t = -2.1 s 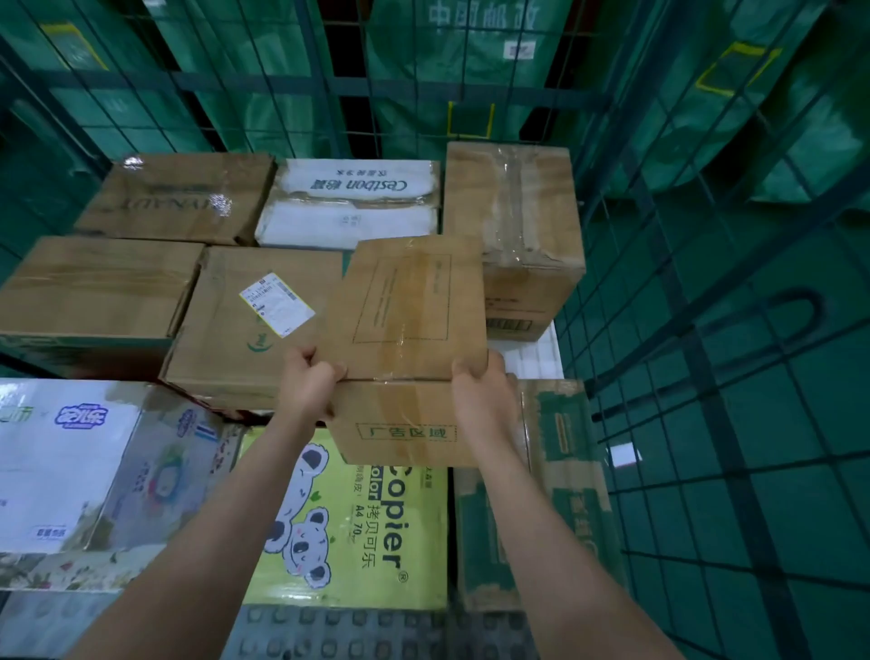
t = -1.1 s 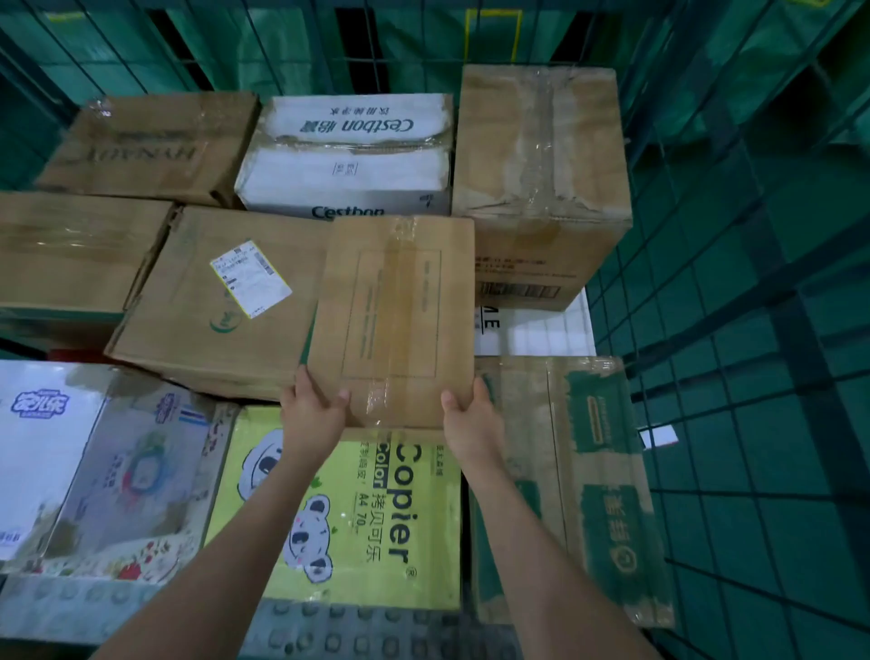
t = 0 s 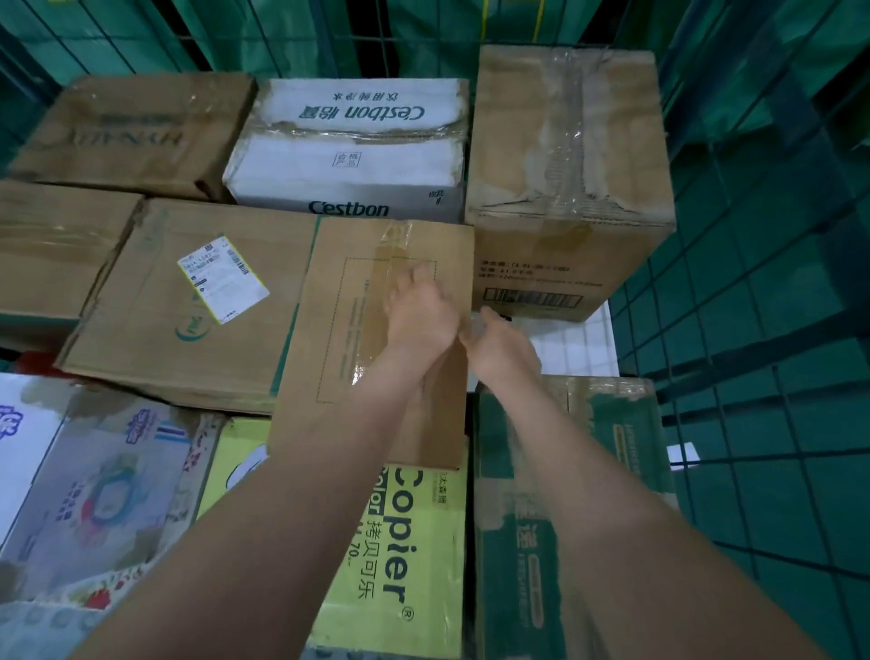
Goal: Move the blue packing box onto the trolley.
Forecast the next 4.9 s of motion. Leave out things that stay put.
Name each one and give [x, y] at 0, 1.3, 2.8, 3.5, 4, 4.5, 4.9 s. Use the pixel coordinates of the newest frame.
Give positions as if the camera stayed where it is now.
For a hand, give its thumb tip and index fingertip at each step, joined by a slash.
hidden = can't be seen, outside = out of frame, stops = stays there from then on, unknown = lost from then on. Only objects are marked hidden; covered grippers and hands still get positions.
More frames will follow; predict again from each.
brown taped box with printed rectangle: [377, 340] [393, 375] [398, 303] [401, 278] [403, 285] stops
left hand: [442, 290]/[421, 259] [493, 210]/[475, 211] [320, 368]/[276, 374] [331, 331]/[265, 358] [357, 369]/[328, 351] outside/[516, 604] outside
right hand: [466, 321]/[476, 309] [487, 236]/[490, 262] [385, 441]/[347, 347] [407, 389]/[373, 314] [443, 478]/[451, 401] outside outside

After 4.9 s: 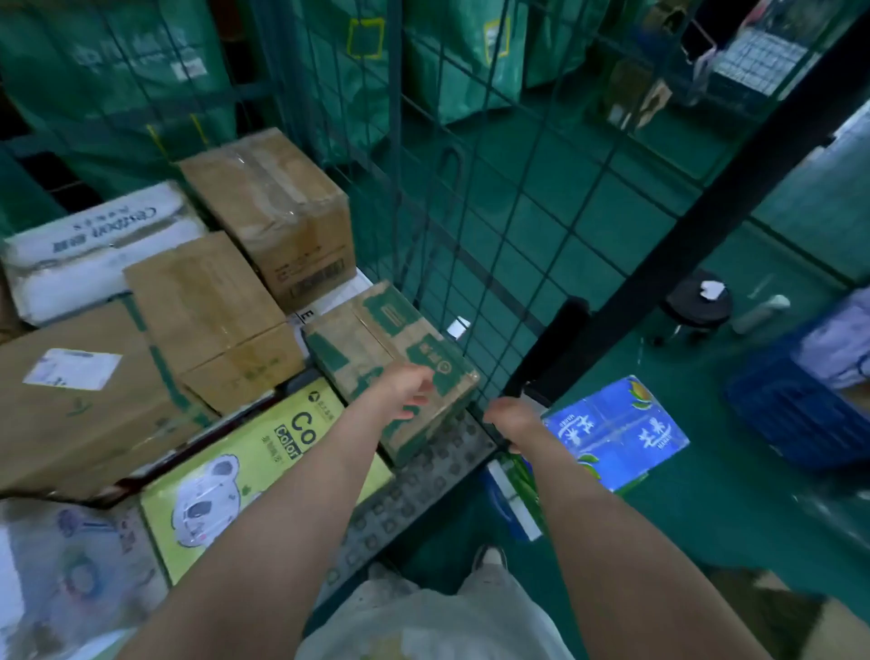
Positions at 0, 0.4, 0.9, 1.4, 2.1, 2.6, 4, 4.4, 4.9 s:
blue mango box: [614, 433] [614, 433] [629, 435] [625, 432] [570, 532] [433, 526] [330, 237] [333, 255] [327, 262]
left hand: [428, 378]/[433, 382] [500, 430]/[502, 436] [573, 429]/[555, 422] [581, 427]/[563, 432] [553, 444]/[526, 467] [375, 436]/[346, 452] [296, 255]/[288, 251] [307, 286]/[272, 284] [302, 289]/[298, 314]
right hand: [488, 418]/[483, 424] [550, 478]/[545, 479] [611, 497]/[616, 505] [593, 476]/[598, 491] [617, 485]/[617, 516] [465, 442]/[477, 483] [353, 241]/[367, 256] [339, 226]/[356, 209] [329, 232]/[360, 202]

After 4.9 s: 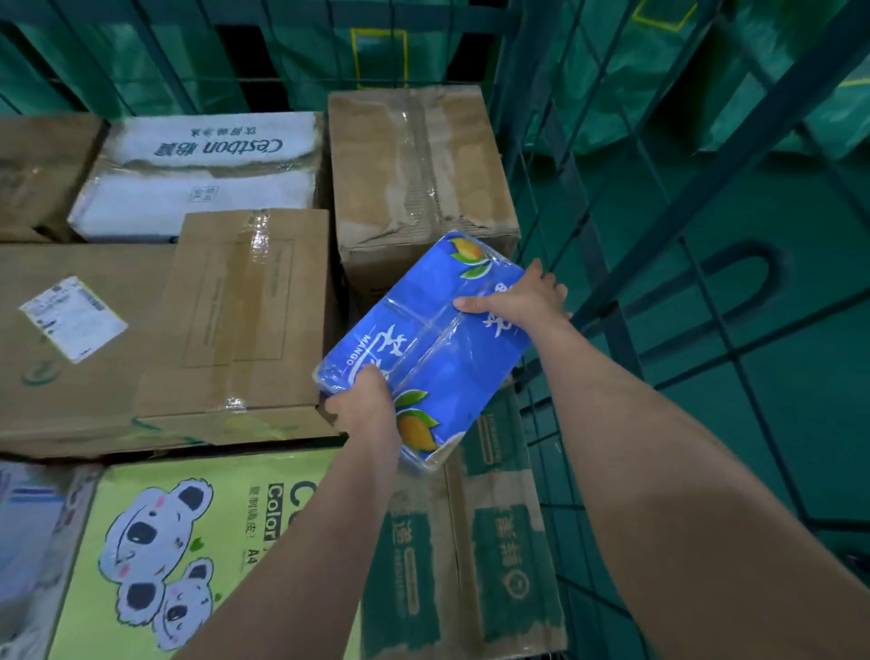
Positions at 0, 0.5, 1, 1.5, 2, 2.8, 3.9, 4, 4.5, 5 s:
blue mango box: [428, 343] [425, 359] [439, 397] [435, 307] [431, 305] [430, 300] [435, 291] [435, 294] [432, 308] [432, 308]
left hand: [367, 369]/[350, 392] [347, 370]/[335, 390] [320, 368]/[318, 382] [351, 279]/[340, 261] [353, 264]/[339, 248] [368, 414]/[362, 407] [385, 389]/[375, 397] [387, 390]/[379, 399] [350, 443]/[345, 442] [202, 582]/[235, 589]
right hand: [455, 301]/[535, 264] [474, 305]/[524, 296] [496, 362]/[545, 355] [480, 273]/[534, 275] [495, 279]/[536, 272] [441, 401]/[438, 405] [476, 382]/[499, 378] [474, 386]/[495, 386] [443, 419]/[455, 426] [305, 580]/[303, 593]

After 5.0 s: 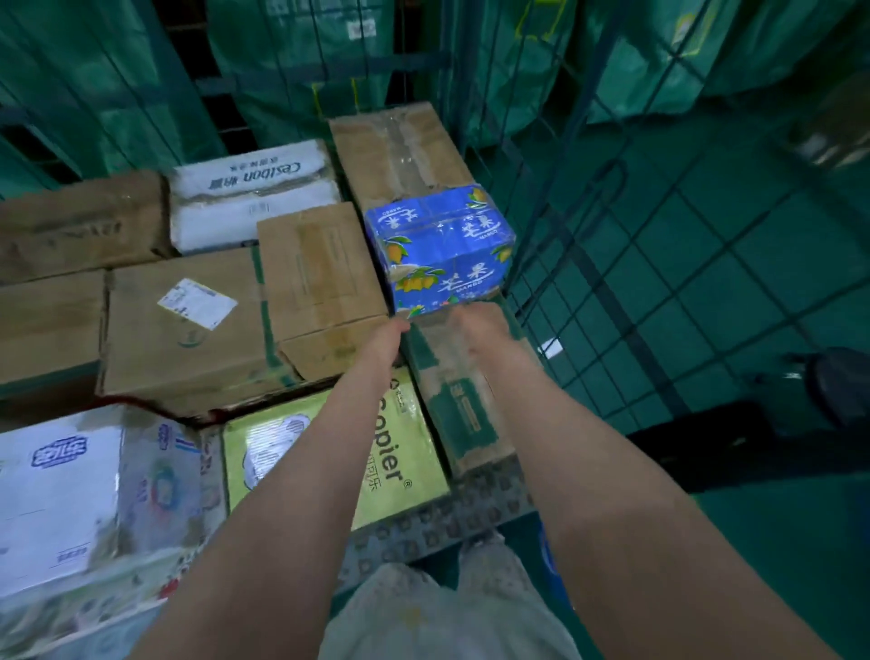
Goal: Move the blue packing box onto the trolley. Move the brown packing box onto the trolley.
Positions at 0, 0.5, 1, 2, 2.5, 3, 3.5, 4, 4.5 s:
left hand: [406, 328]/[419, 332] [437, 335]/[440, 332] [525, 415]/[535, 420] outside outside outside unknown
right hand: [450, 314]/[450, 322] [519, 355]/[512, 355] [597, 449]/[582, 444] outside outside outside unknown

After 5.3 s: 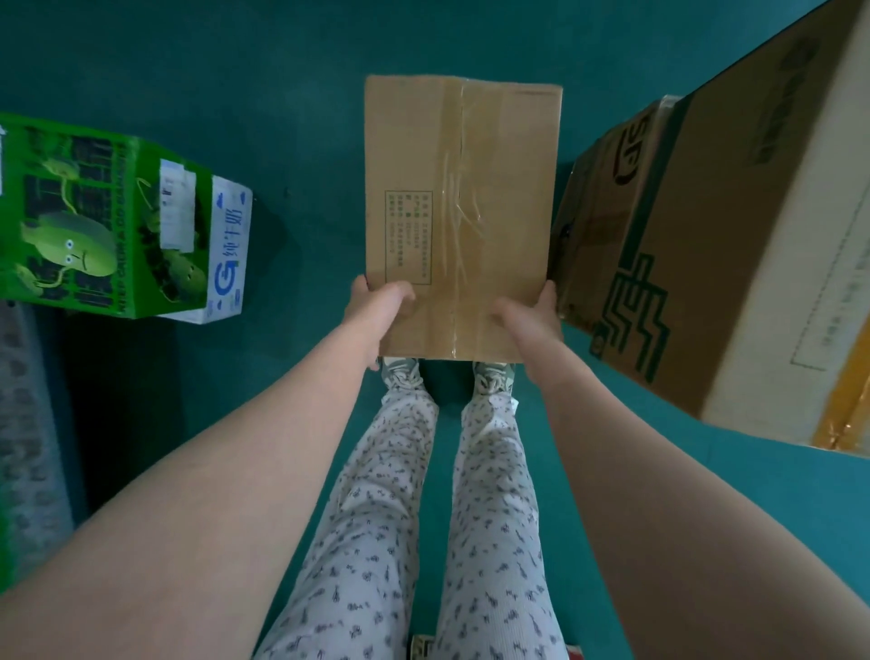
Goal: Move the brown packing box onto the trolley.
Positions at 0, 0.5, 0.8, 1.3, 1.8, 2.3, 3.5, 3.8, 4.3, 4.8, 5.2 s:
brown taped box with small printed table: [459, 218] [419, 182] [287, 57] outside hidden hidden outside outside outside outside outside
left hand: [409, 299]/[372, 281] [347, 268]/[295, 242] [182, 250]/[134, 204] unknown
right hand: [497, 304]/[551, 281] [488, 303]/[542, 247] [440, 226]/[511, 119] outside unknown

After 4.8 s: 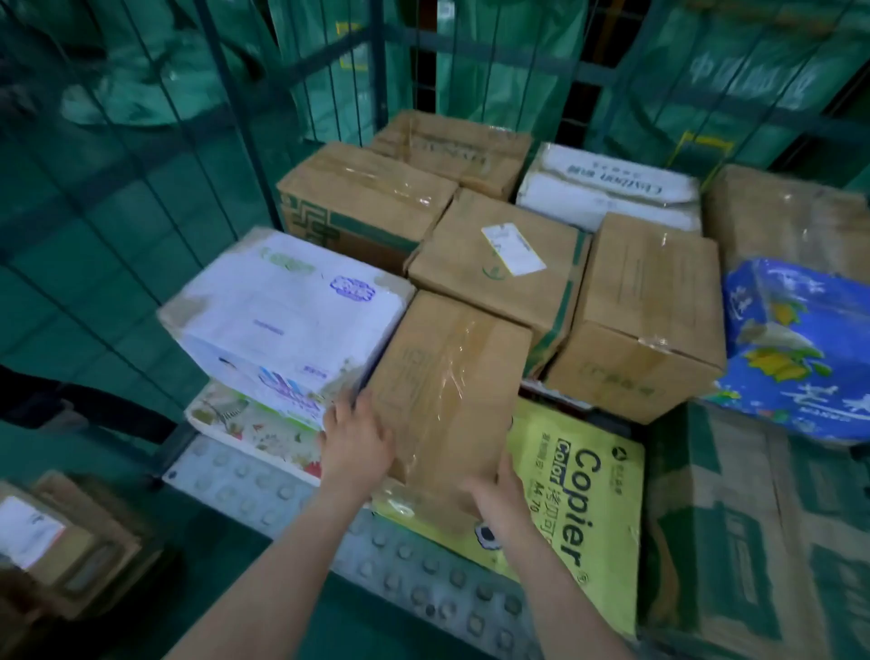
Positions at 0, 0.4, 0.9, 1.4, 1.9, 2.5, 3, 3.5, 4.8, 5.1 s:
left hand: [383, 423]/[364, 388] [368, 369]/[355, 331] [463, 154]/[408, 118] unknown
right hand: [449, 485]/[497, 445] [520, 429]/[567, 411] [845, 371]/[808, 328] unknown

